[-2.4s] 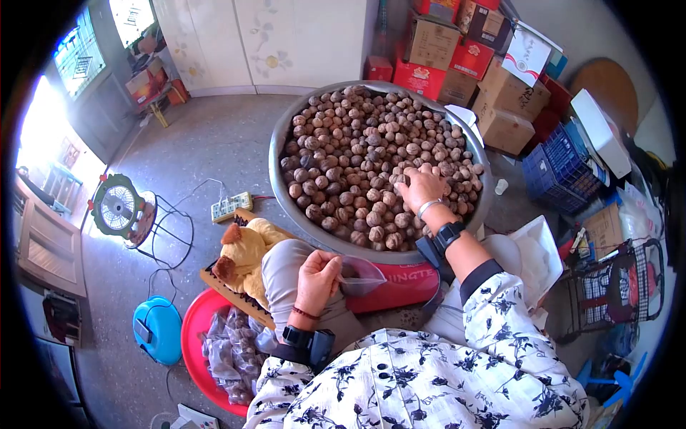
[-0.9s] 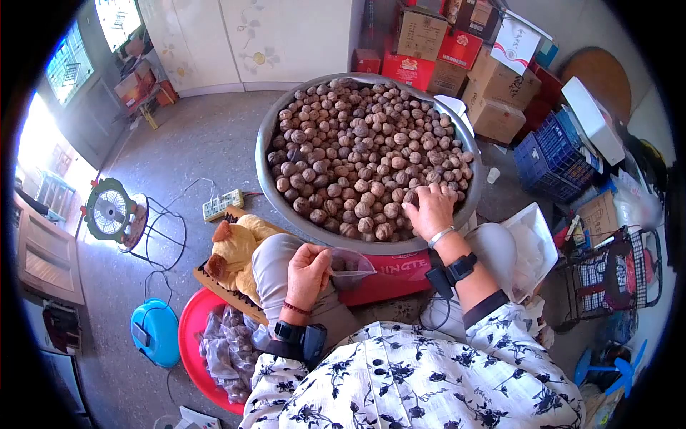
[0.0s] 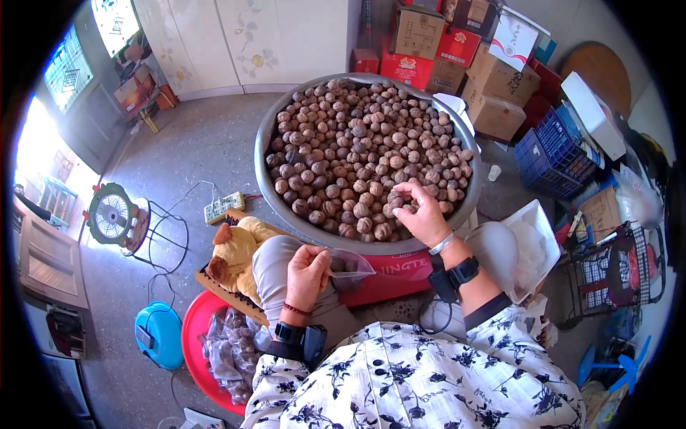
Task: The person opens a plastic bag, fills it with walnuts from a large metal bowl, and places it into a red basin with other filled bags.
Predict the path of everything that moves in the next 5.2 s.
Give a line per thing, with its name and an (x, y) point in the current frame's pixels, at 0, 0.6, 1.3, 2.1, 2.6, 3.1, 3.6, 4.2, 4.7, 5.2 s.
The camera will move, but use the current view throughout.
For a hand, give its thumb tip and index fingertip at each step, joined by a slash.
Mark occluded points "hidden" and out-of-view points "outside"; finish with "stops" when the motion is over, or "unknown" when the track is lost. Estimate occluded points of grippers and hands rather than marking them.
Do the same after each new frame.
brown walnut: (397, 199) (365, 227) hidden hidden hidden hidden hidden hidden hidden hidden
brown walnut: hidden hidden hidden (404, 205) (392, 211) (362, 245) hidden hidden hidden hidden
brown walnut: hidden hidden hidden hidden hidden hidden (392, 209) (392, 210) (391, 210) (368, 235)
right hand: (397, 208)/(397, 187) (376, 237)/(371, 216) (399, 206)/(400, 198) (407, 208)/(407, 193) (397, 217)/(395, 198) (369, 251)/(365, 236) (399, 208)/(397, 200) (394, 212)/(399, 200) (388, 213)/(397, 199) (368, 242)/(374, 228)

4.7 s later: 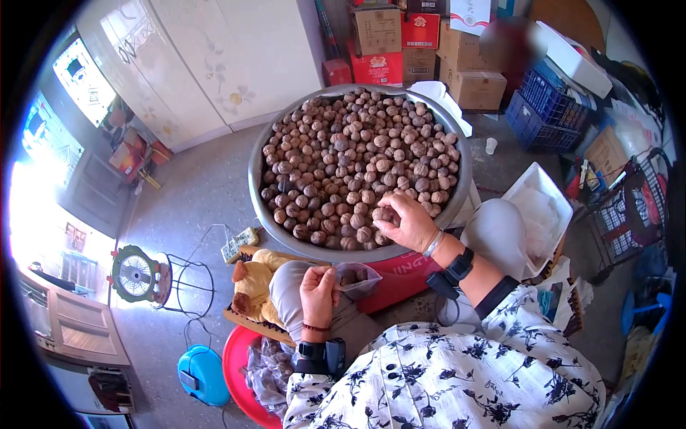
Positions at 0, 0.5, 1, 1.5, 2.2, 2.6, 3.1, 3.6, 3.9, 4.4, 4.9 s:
brown walnut: (381, 216) (362, 246) hidden hidden hidden hidden hidden hidden hidden hidden hidden
brown walnut: hidden hidden (363, 236) (364, 234) (369, 228) (367, 232) (350, 266) hidden hidden hidden hidden
brown walnut: hidden hidden hidden hidden hidden hidden hidden (355, 223) (357, 224) (360, 226) (352, 250)
right hand: (378, 219)/(384, 204) (362, 252)/(366, 238) (369, 227)/(372, 218) (363, 239)/(371, 224) (371, 236)/(368, 217) (369, 239)/(365, 222) (360, 267)/(352, 248) (366, 228)/(357, 213) (365, 227)/(352, 212) (361, 228)/(359, 214) (356, 254)/(356, 240)

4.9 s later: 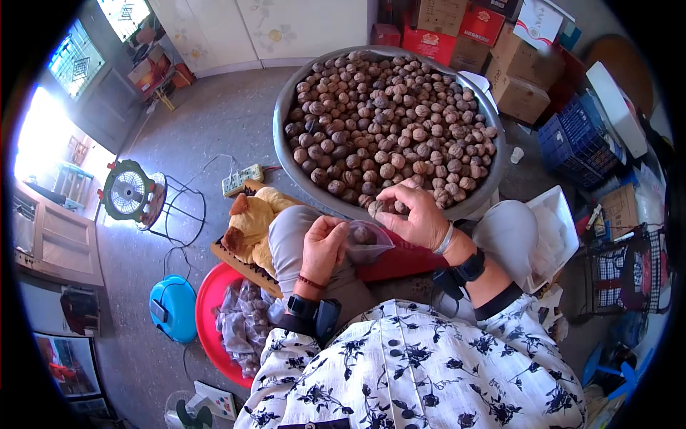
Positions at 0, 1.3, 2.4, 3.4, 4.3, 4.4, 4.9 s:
clear plastic zip bag: (366, 241) (361, 237) (221, 300) (244, 375) (281, 331) (283, 329) (281, 326)
left hand: (343, 220)/(343, 224) (341, 221)/(341, 224) (185, 300)/(190, 297) (222, 382)/(226, 384) (264, 339)/(268, 340) (265, 337)/(270, 337) (275, 327)/(251, 329)
right hand: (381, 213)/(384, 199) (381, 236)/(382, 230) (389, 200)/(391, 201) stops

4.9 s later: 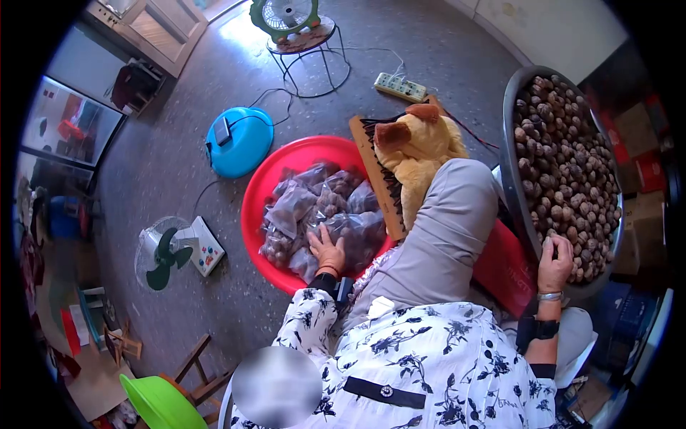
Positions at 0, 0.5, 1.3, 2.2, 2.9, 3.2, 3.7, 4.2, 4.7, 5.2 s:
clear plastic zip bag: hidden hidden (574, 344) (605, 309) (513, 269) (509, 265) (523, 261) (508, 274) (509, 273) (521, 268)
brown walnut: hidden hidden hidden hidden hidden hidden hidden (550, 246) (534, 273) hidden
left hand: (339, 235)/(315, 219) (346, 238)/(325, 215) (385, 171)/(371, 152) (514, 245)/(512, 244) (507, 264)/(502, 269) (507, 259)/(505, 251) (503, 239)/(502, 236) (509, 245)/(514, 236) (520, 241)/(527, 234) (520, 239)/(528, 234)
right hand: (551, 237)/(552, 237) (558, 245)/(560, 248) (576, 345)/(577, 346) (597, 320)/(595, 317) (522, 274)/(519, 276) (515, 271)/(515, 271) (543, 268)/(544, 269) (550, 244)/(555, 247) (535, 280)/(538, 261) (529, 273)/(539, 258)

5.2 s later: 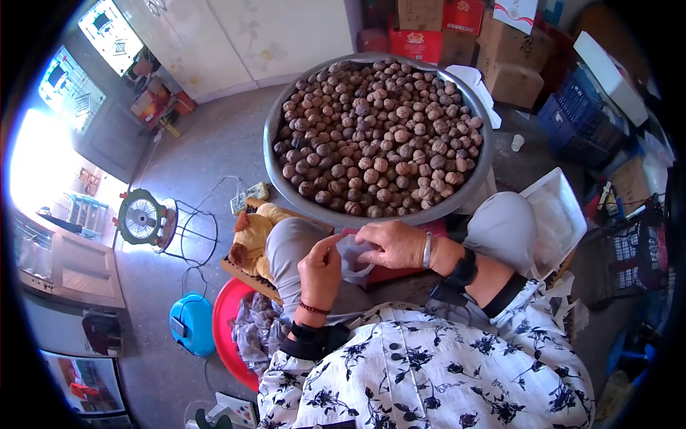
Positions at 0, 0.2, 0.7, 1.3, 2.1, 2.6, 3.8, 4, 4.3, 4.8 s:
brown walnut: hidden hidden (437, 163) (353, 229) hidden hidden hidden hidden hidden hidden
brown walnut: hidden hidden hidden hidden (421, 157) (397, 177) hidden hidden hidden hidden
brown walnut: hidden hidden hidden hidden hidden hidden (402, 171) (400, 171) (392, 177) (354, 227)
right hand: (363, 256)/(359, 238) (369, 237)/(369, 228) (439, 164)/(439, 152) (359, 236)/(355, 216) (418, 159)/(422, 148) (394, 177)/(393, 168) (405, 173)/(407, 161) (402, 173)/(403, 161) (393, 180)/(390, 167) (363, 223)/(359, 211)

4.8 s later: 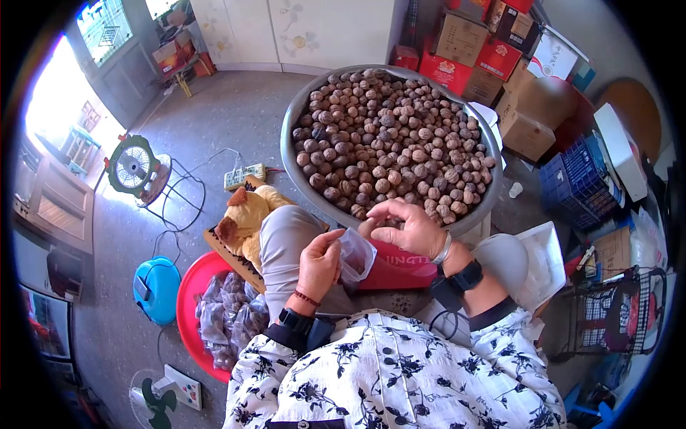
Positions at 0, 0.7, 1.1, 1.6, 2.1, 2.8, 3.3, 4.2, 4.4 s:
brown walnut: hidden (392, 208) (394, 207) (364, 227) hidden hidden hidden hidden hidden
brown walnut: hidden hidden hidden hidden (432, 203) (418, 206) (391, 217) hidden hidden
right hand: (377, 226)/(375, 214) (392, 209)/(397, 198) (392, 209)/(394, 197) (368, 234)/(368, 219) (428, 207)/(435, 198) (418, 209)/(420, 198) (394, 218)/(394, 208) (426, 176)/(427, 162) (423, 176)/(425, 161)

